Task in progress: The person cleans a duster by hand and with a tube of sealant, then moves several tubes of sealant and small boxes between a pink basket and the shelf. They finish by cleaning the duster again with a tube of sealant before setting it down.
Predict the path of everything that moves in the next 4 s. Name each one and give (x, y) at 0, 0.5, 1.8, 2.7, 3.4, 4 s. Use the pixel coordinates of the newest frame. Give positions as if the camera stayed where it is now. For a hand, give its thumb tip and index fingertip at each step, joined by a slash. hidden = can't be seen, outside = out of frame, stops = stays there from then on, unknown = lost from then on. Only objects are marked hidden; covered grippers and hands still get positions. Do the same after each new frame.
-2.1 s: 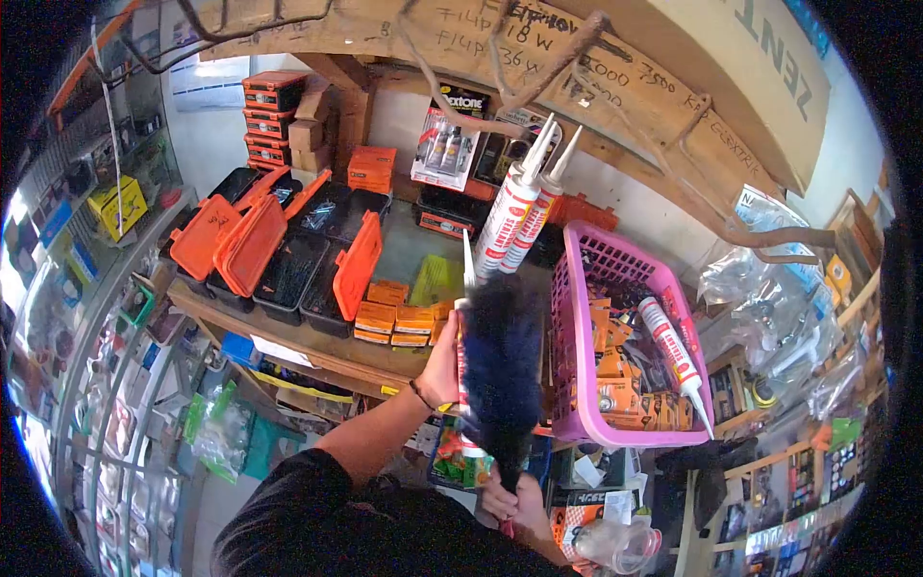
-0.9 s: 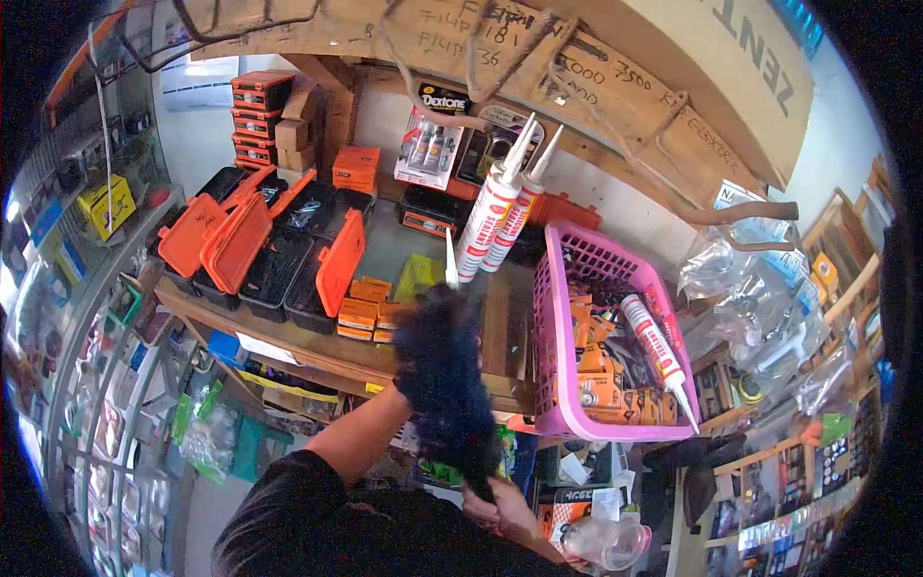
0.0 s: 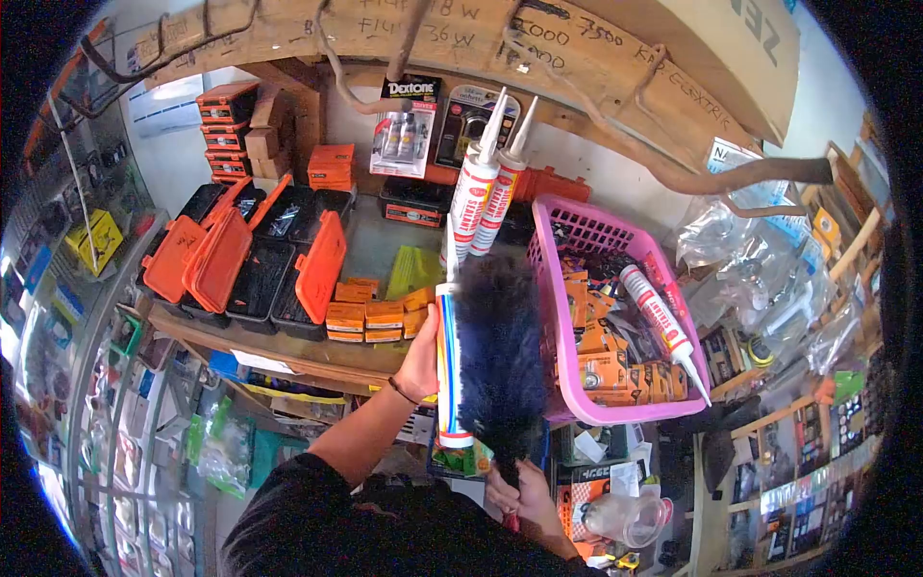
dark feather duster with pink handle: (500, 369) (468, 379) (434, 383) (445, 372) (447, 380) (506, 379)
white silicone sealant tube: (450, 353) (445, 361) (453, 318) (438, 272) (441, 278) (455, 353)
right hand: (510, 457)/(491, 477) (493, 464)/(482, 486) (486, 457)/(479, 478) (490, 451)/(478, 479) (490, 456)/(487, 483) (495, 462)/(483, 475)

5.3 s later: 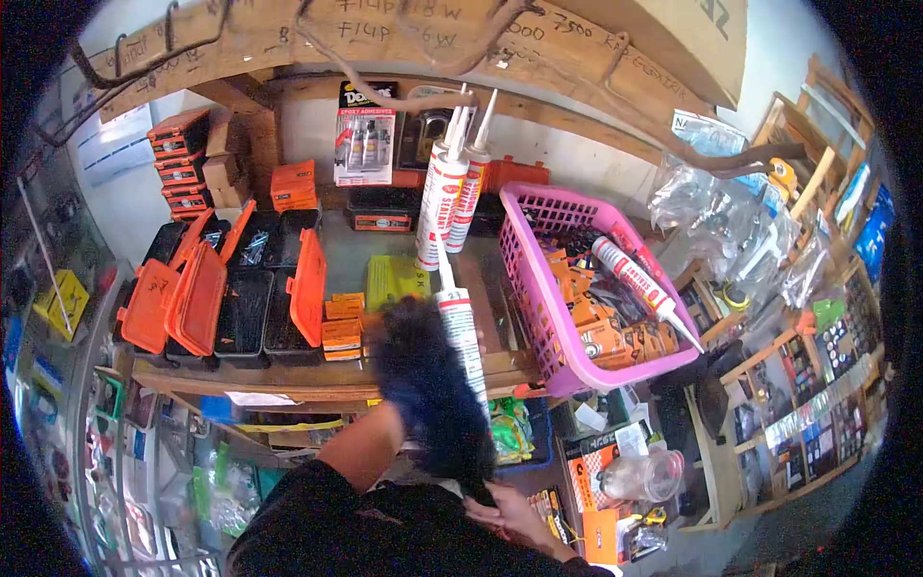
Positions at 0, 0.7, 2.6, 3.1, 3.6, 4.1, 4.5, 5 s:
dark feather duster with pink handle: (436, 397) (469, 379) (505, 374) (495, 372) (470, 379) (503, 363) (482, 364) (472, 381)
white silicone sealant tube: (463, 349) (467, 282) (467, 359) (462, 354) (469, 286) (470, 362) (467, 325) (463, 280)
left hand: (446, 317)/(474, 321) (457, 307)/(485, 306) (447, 297)/(487, 299) (456, 306)/(489, 302) (470, 314)/(485, 306) (457, 300)/(494, 300) (457, 308)/(487, 309) (461, 313)/(487, 320)
right hand: (490, 473)/(477, 491) (523, 451)/(512, 467) (533, 441)/(527, 459) (522, 447)/(511, 466) (511, 448)/(502, 472) (520, 436)/(518, 463) (505, 450)/(497, 476) (504, 464)/(490, 485)

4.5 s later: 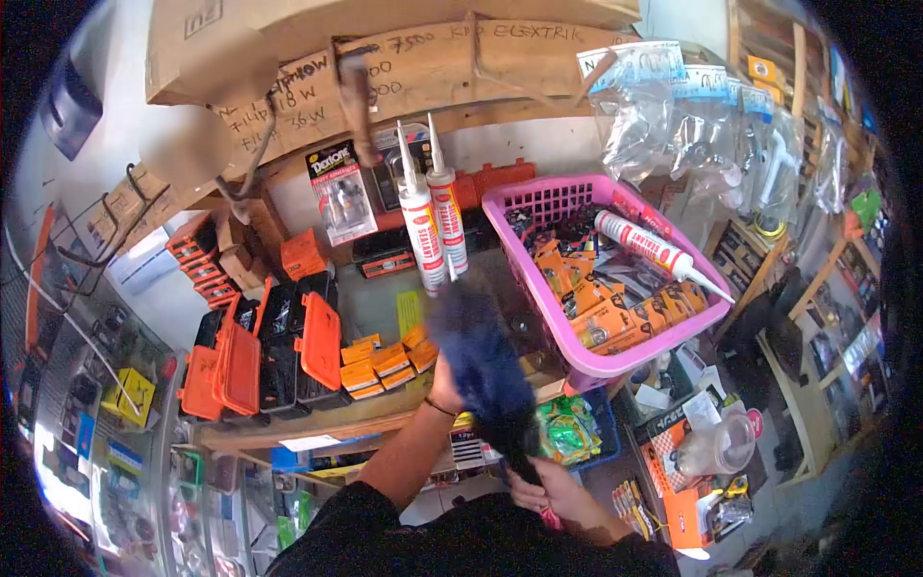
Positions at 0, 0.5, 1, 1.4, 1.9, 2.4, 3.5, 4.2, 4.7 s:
dark feather duster with pink handle: (486, 375) (482, 394) (517, 396) (477, 390) (514, 393) (510, 393) (473, 405) (492, 394) (495, 402)
white silicone sealant tube: (467, 341) (455, 300) (473, 375) (448, 298) (468, 374) (464, 372) (477, 333) (452, 300) (459, 304)
left hand: (452, 328)/(481, 322) (461, 331)/(488, 331) (444, 324)/(486, 318) (449, 327)/(475, 325) (439, 327)/(477, 320) (438, 324)/(484, 313) (472, 341)/(495, 332) (446, 336)/(479, 326) (450, 335)/(483, 326)
right hand: (525, 455)/(519, 482) (526, 469)/(514, 491) (545, 466)/(533, 481) (536, 458)/(526, 475) (543, 463)/(529, 484) (543, 467)/(527, 490) (527, 474)/(516, 502) (532, 468)/(522, 493) (530, 475)/(521, 492)

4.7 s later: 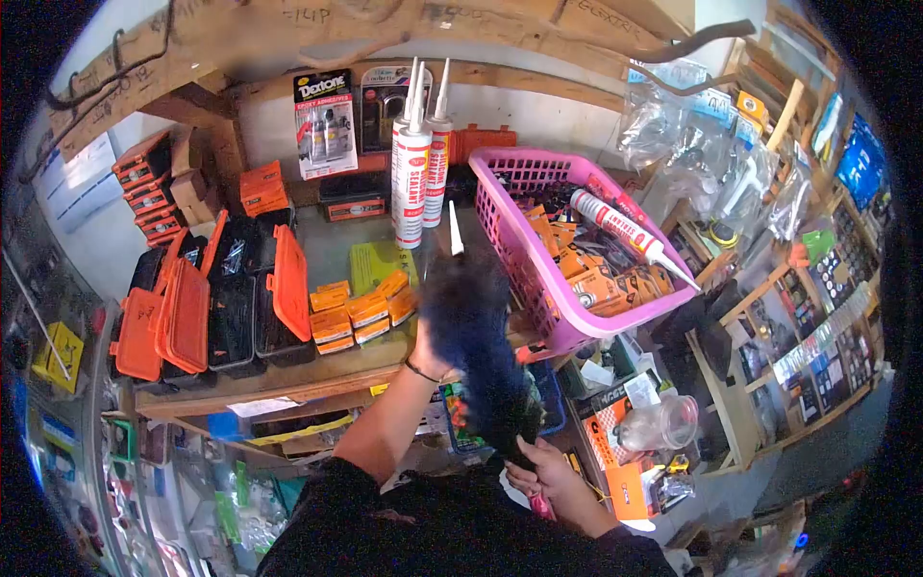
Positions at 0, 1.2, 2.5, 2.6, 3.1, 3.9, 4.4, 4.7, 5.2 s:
dark feather duster with pink handle: (480, 361) (441, 412) (443, 418) (440, 392) (410, 327) (425, 353) (436, 373) stops
white silicone sealant tube: (457, 252) (391, 474) (291, 491) (298, 496) (298, 533) (418, 380) (477, 223) (439, 187) (451, 183)
left hand: (444, 285)/(480, 278) (377, 470)/(422, 450) (253, 501)/(300, 478) (259, 505)/(308, 481) (272, 546)/(295, 508) (407, 343)/(419, 326) (442, 270)/(427, 258) (446, 262)/(429, 234) (477, 201)/(481, 171)
right hand: (519, 437)/(509, 455) (584, 421)/(571, 399) (485, 450)/(485, 440) (458, 430)/(461, 430) (394, 353)/(391, 338) (447, 433)/(446, 396) (468, 292)/(485, 266) (446, 234)/(469, 207) (445, 220)/(466, 207)

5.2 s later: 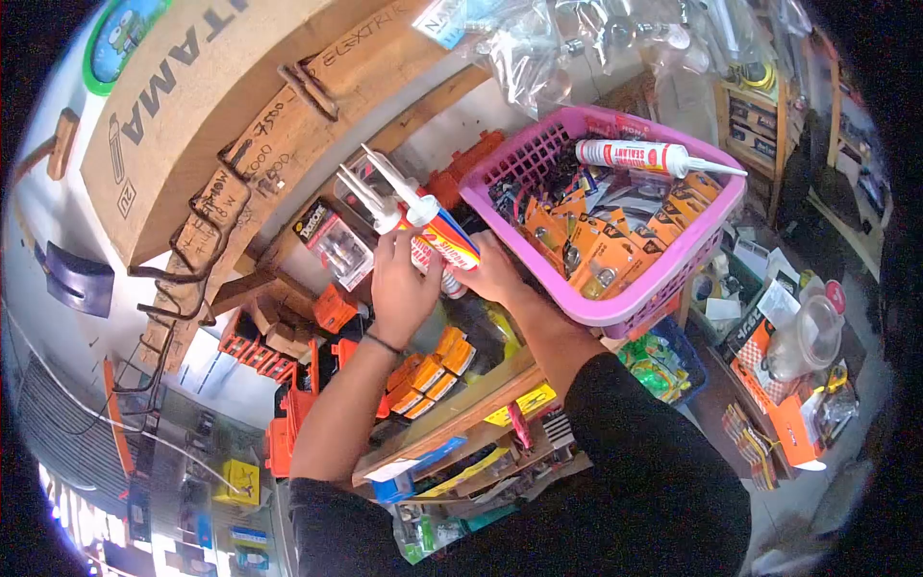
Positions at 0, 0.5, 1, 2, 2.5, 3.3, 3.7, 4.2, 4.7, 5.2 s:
left hand: (434, 257)/(418, 232) (427, 226)/(419, 201) (426, 213)/(422, 182) (413, 226)/(382, 222) (407, 225)/(379, 214) (408, 229)/(381, 219) (401, 245)/(362, 231) (584, 221)/(586, 213) (657, 146)/(653, 134) (641, 156)/(651, 133)
right hand: (456, 267)/(468, 244) (450, 267)/(471, 237) (457, 266)/(474, 244) (462, 273)/(469, 243) (465, 273)/(472, 242) (461, 275)/(467, 238) (459, 276)/(472, 229) (545, 437)/(542, 428) (697, 134)/(703, 130) (686, 154)/(690, 137)

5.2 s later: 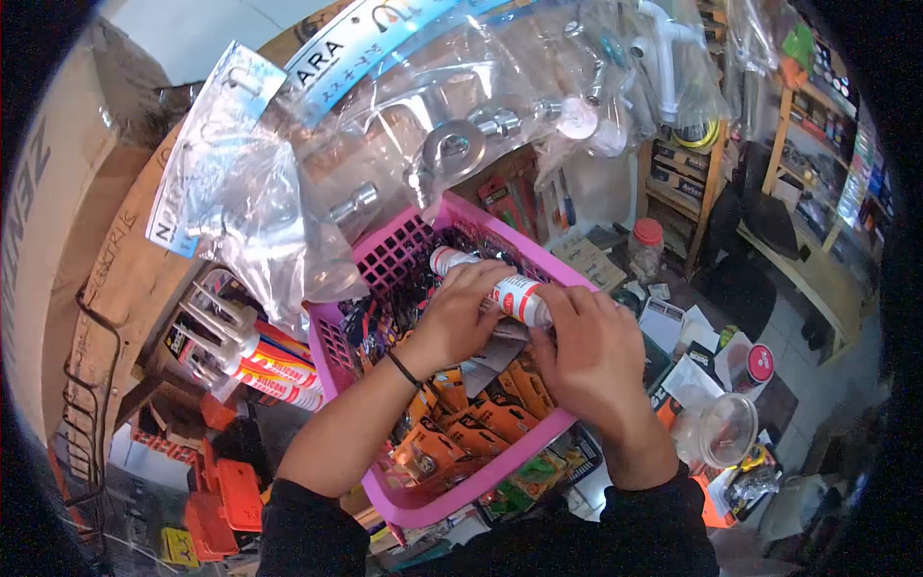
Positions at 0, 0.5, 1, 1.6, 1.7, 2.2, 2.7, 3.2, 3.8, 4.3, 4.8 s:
dark feather duster with pink handle: (389, 508) (389, 508) (389, 508) (389, 508) (389, 508) (385, 503) (382, 499) (462, 469) (373, 533) (351, 546) outside
white silicone sealant tube: (498, 287) (509, 283) (480, 302) (339, 561) (360, 571) outside outside outside outside outside outside
left hand: (492, 304)/(511, 271) (474, 298)/(474, 261) (312, 506)/(320, 501) outside outside outside outside outside outside outside outside
right hand: (542, 332)/(555, 304) (546, 341)/(551, 302) (556, 388)/(551, 352) outside outside outside (379, 531)/(386, 528) (500, 478)/(500, 479) (427, 544)/(439, 540) (426, 573)/(423, 563) outside/(422, 562)

